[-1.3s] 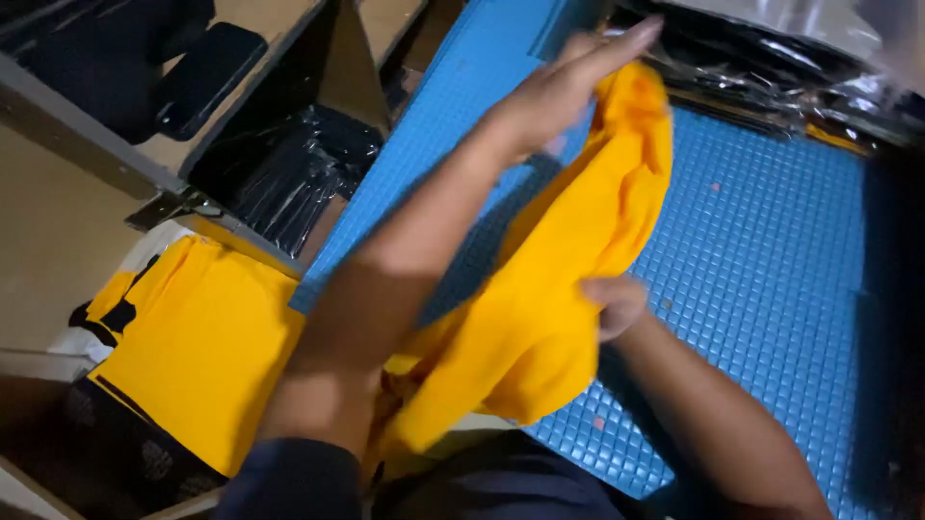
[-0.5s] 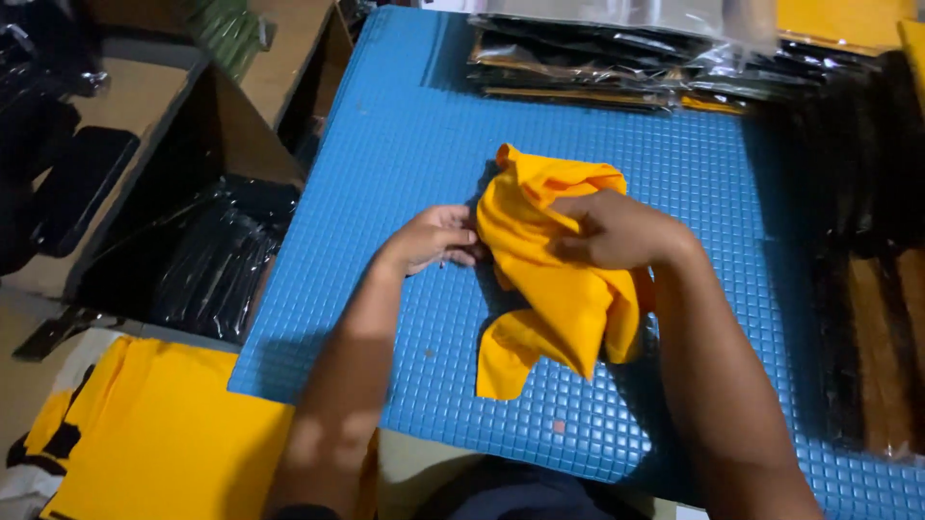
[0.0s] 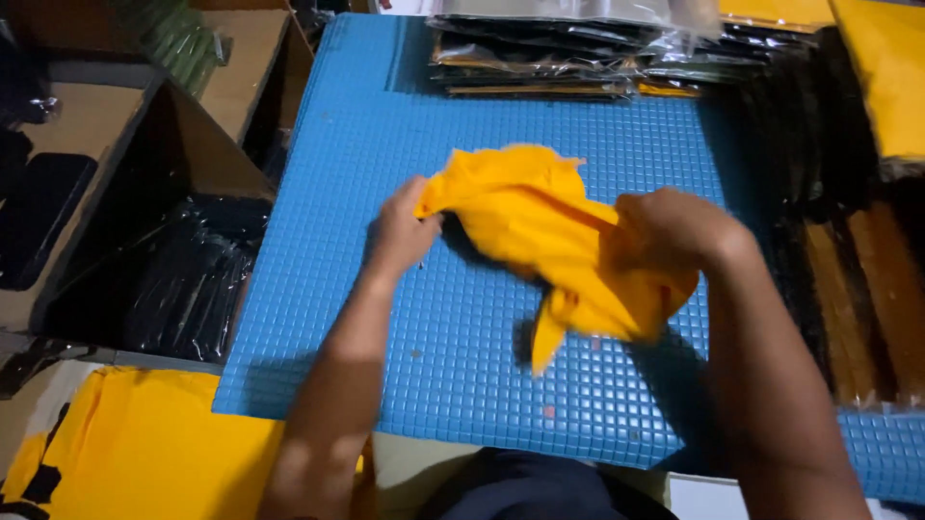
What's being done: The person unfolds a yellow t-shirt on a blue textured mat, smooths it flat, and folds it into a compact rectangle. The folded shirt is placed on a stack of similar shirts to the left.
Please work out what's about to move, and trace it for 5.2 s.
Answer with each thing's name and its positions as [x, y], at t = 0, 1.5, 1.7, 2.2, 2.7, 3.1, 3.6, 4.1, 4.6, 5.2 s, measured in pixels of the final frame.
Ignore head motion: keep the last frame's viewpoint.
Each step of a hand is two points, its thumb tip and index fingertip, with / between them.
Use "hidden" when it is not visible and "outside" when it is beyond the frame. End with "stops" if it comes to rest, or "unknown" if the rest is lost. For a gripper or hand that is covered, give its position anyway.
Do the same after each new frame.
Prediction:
yellow t-shirt: [556, 243] [551, 344] [547, 348] [542, 331] [527, 288] [531, 287] [535, 279] [534, 287] [536, 290] [529, 278]
left hand: [437, 218]/[435, 199] [359, 303]/[335, 324] [401, 293]/[416, 235] [408, 252]/[407, 243] [373, 229]/[366, 226] [365, 186]/[409, 206] [326, 157]/[337, 159] [335, 183]/[322, 193] [403, 197]/[386, 173] [385, 124]/[379, 138]
right hand: [621, 267]/[616, 228] [658, 351]/[679, 339] [556, 272]/[558, 204] [490, 237]/[491, 219] [449, 143]/[437, 82] [458, 165]/[455, 130] [474, 142]/[471, 139] [447, 183]/[475, 134] [438, 180]/[467, 142] [432, 133]/[461, 101]

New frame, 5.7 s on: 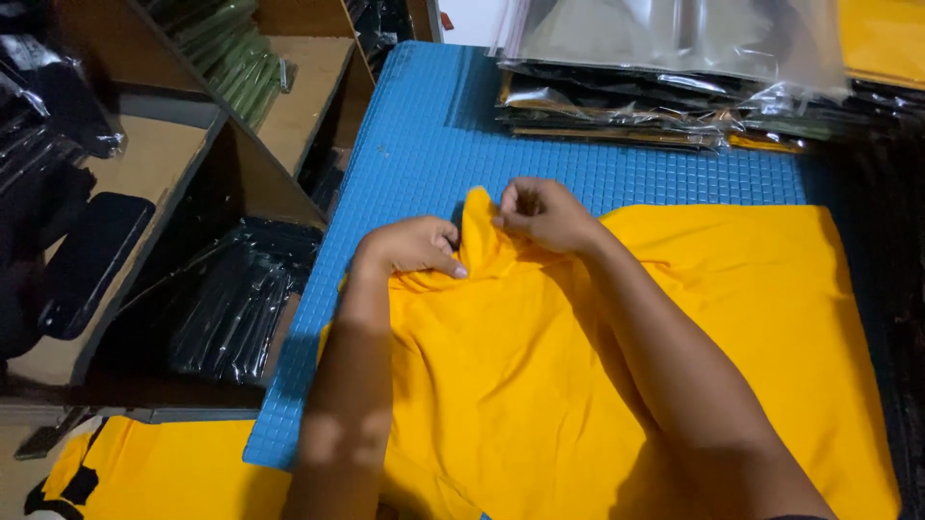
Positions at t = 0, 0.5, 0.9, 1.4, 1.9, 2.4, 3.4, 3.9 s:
yellow t-shirt: [593, 364] [593, 364] [593, 362] [582, 360] [577, 361] [549, 346] [554, 335] [559, 355]
left hand: [468, 283]/[467, 253] [434, 191]/[447, 187] [476, 231]/[495, 207] [373, 154]/[352, 147] [410, 250]/[387, 247] [360, 190]/[359, 187] [459, 202]/[448, 172] [455, 238]/[440, 197]
right hand: [501, 224]/[503, 219] [527, 216]/[498, 190] [549, 219]/[509, 192] [521, 183]/[515, 151] [458, 251]/[460, 213] [422, 182]/[422, 164] [590, 192]/[597, 146] [713, 217]/[734, 193]

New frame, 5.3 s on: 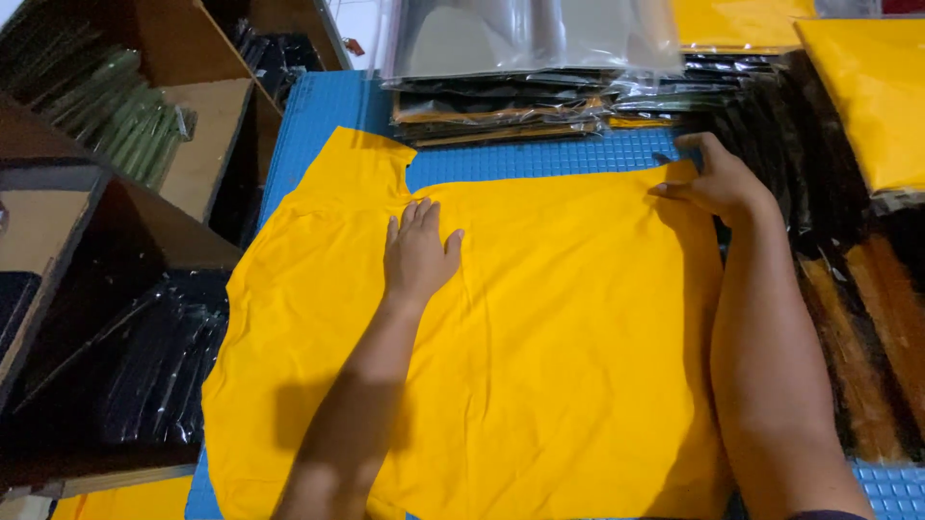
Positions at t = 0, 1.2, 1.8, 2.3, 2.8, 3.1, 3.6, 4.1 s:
yellow t-shirt: [474, 347] [483, 352] [489, 347] [489, 348] [493, 347] [489, 350] [476, 348] [477, 344]
left hand: [460, 231]/[436, 204] [309, 205]/[293, 196] [269, 249]/[231, 258] [247, 281]/[211, 301] [225, 284]/[209, 303] [241, 277]/[216, 280] [275, 228]/[245, 232] [278, 210]/[265, 210]
right hand: [656, 189]/[677, 146] [680, 212]/[684, 228] [687, 210]/[691, 218] [689, 203]/[695, 213] [694, 200]/[711, 223] [694, 211]/[705, 227] [685, 195]/[694, 197] [680, 194]/[693, 190]

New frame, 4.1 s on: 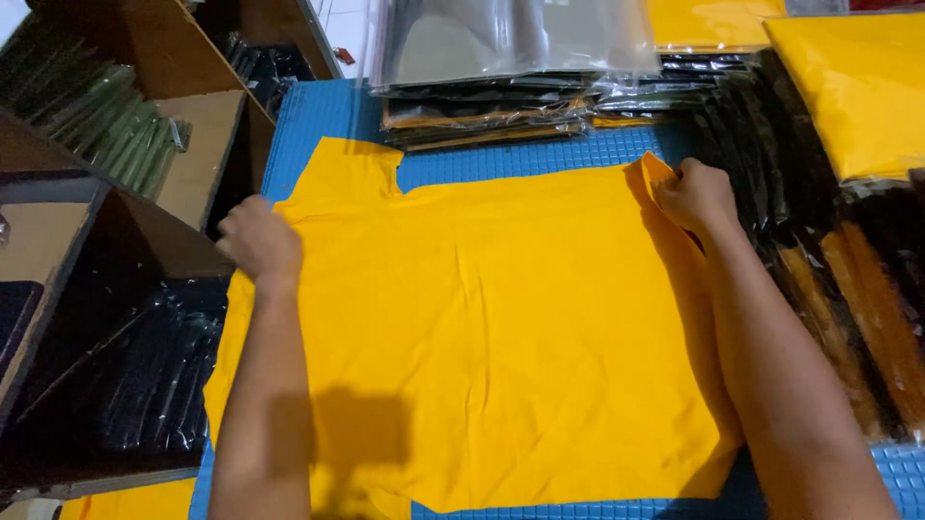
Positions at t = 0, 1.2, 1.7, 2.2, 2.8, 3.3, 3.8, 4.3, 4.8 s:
left hand: [272, 214]/[259, 214] [410, 177]/[405, 184] [406, 182]/[404, 186] [480, 205]/[481, 188] [479, 209]/[470, 185] [498, 239]/[485, 206] [501, 294]/[486, 255] [507, 368]/[487, 311] [504, 367]/[483, 309]
right hand: [662, 188]/[675, 184] [677, 174]/[696, 165] [677, 176]/[672, 173] [619, 188]/[610, 179] [555, 214]/[560, 176] [570, 233]/[574, 191] [656, 283]/[668, 252] [714, 404]/[724, 349] [728, 416]/[722, 391]

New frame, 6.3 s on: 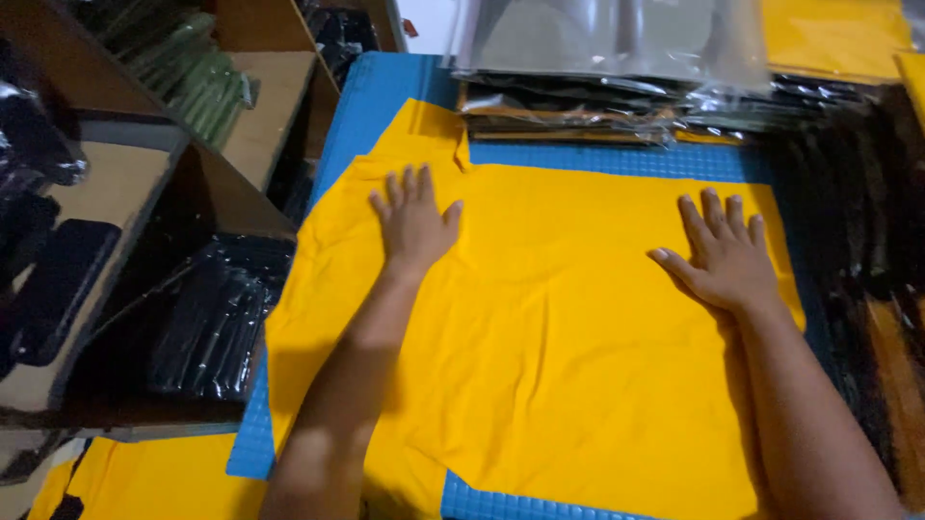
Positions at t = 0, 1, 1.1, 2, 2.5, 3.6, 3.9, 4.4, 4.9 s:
yellow t-shirt: [520, 325] [526, 345] [529, 356] [520, 344] stops
left hand: [457, 205]/[423, 166] [442, 252]/[387, 214] [437, 264]/[388, 224] [378, 250]/[339, 227] [382, 265]/[351, 239] [382, 251]/[336, 214] [383, 250]/[338, 214] [366, 248]/[330, 210] [388, 245]/[371, 204]
right hand: [659, 252]/[684, 198] [662, 283]/[690, 224] [662, 293]/[700, 234] [393, 164]/[391, 139] [359, 234]/[355, 202] [366, 204]/[357, 177] [411, 162]/[408, 130] [366, 203]/[367, 166] [414, 255]/[415, 199]

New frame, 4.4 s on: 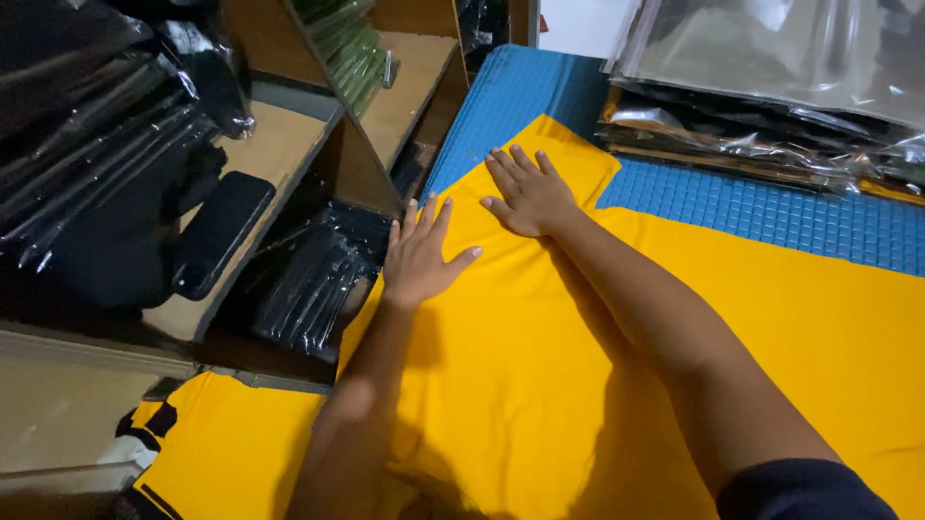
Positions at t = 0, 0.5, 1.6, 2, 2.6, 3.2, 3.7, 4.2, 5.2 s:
yellow t-shirt: [614, 368] [614, 368] [617, 347] [625, 327] [620, 338] stops
left hand: [479, 245]/[449, 200] [502, 247]/[492, 202] [545, 224]/[513, 188] [549, 210]/[517, 176] [506, 274]/[477, 224] [470, 298]/[431, 258] [449, 323]/[390, 281] [463, 365]/[422, 316] [547, 389]/[523, 321]
right hand: [482, 198]/[487, 160] [527, 262]/[539, 204] [766, 264]/[801, 221] [767, 254]/[806, 209] [832, 291]/[873, 241] [683, 279]/[702, 220] [431, 216]/[430, 184] [485, 259]/[489, 208] [814, 444]/[877, 388]

